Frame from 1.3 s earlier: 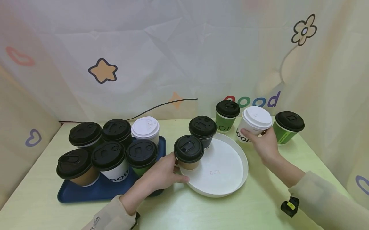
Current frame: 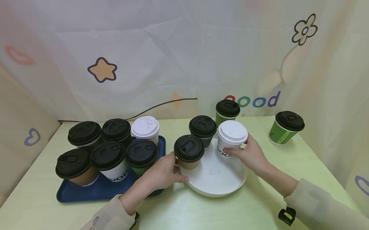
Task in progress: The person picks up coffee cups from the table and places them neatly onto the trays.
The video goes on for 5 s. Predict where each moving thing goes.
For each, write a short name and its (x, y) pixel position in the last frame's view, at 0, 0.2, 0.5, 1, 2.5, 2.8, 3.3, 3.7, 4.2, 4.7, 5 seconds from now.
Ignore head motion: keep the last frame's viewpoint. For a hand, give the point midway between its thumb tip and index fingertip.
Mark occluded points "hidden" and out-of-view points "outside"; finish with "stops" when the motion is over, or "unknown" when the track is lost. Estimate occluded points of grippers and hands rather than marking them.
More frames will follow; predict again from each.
white coffee cup with white lid: (231, 139) (229, 137) (229, 137) (228, 136) (206, 132) (203, 133) stops
right hand: (228, 138) (226, 136) (227, 139) (237, 149) (230, 139) (228, 138) (229, 137) (257, 136) (281, 135) (279, 127) (279, 126)

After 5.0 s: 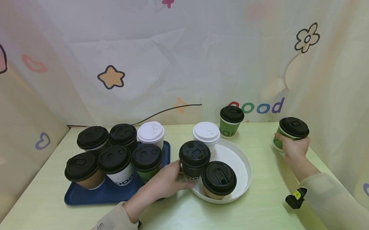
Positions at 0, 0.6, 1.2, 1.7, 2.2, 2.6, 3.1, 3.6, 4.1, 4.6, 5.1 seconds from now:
green coffee cup with black lid: (291, 134) (275, 128) (244, 137) (235, 147) (234, 145) stops
green coffee cup with black lid: (231, 121) (231, 121) (231, 121) (231, 121) (231, 121) (231, 121) (231, 121) (231, 121) (230, 121) (235, 122) (252, 126)
right hand: (284, 132) (266, 124) (238, 134) (230, 145) (229, 144) (234, 146) (244, 136) (239, 123) (230, 118) (234, 120) (249, 123)

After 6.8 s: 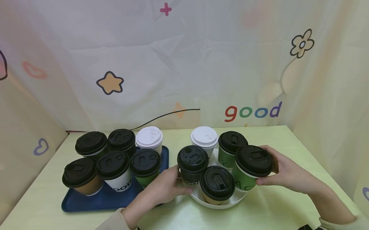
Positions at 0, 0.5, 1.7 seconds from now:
green coffee cup with black lid: (250, 168) (244, 171) (242, 173)
right hand: (250, 163) (243, 166) (244, 164)

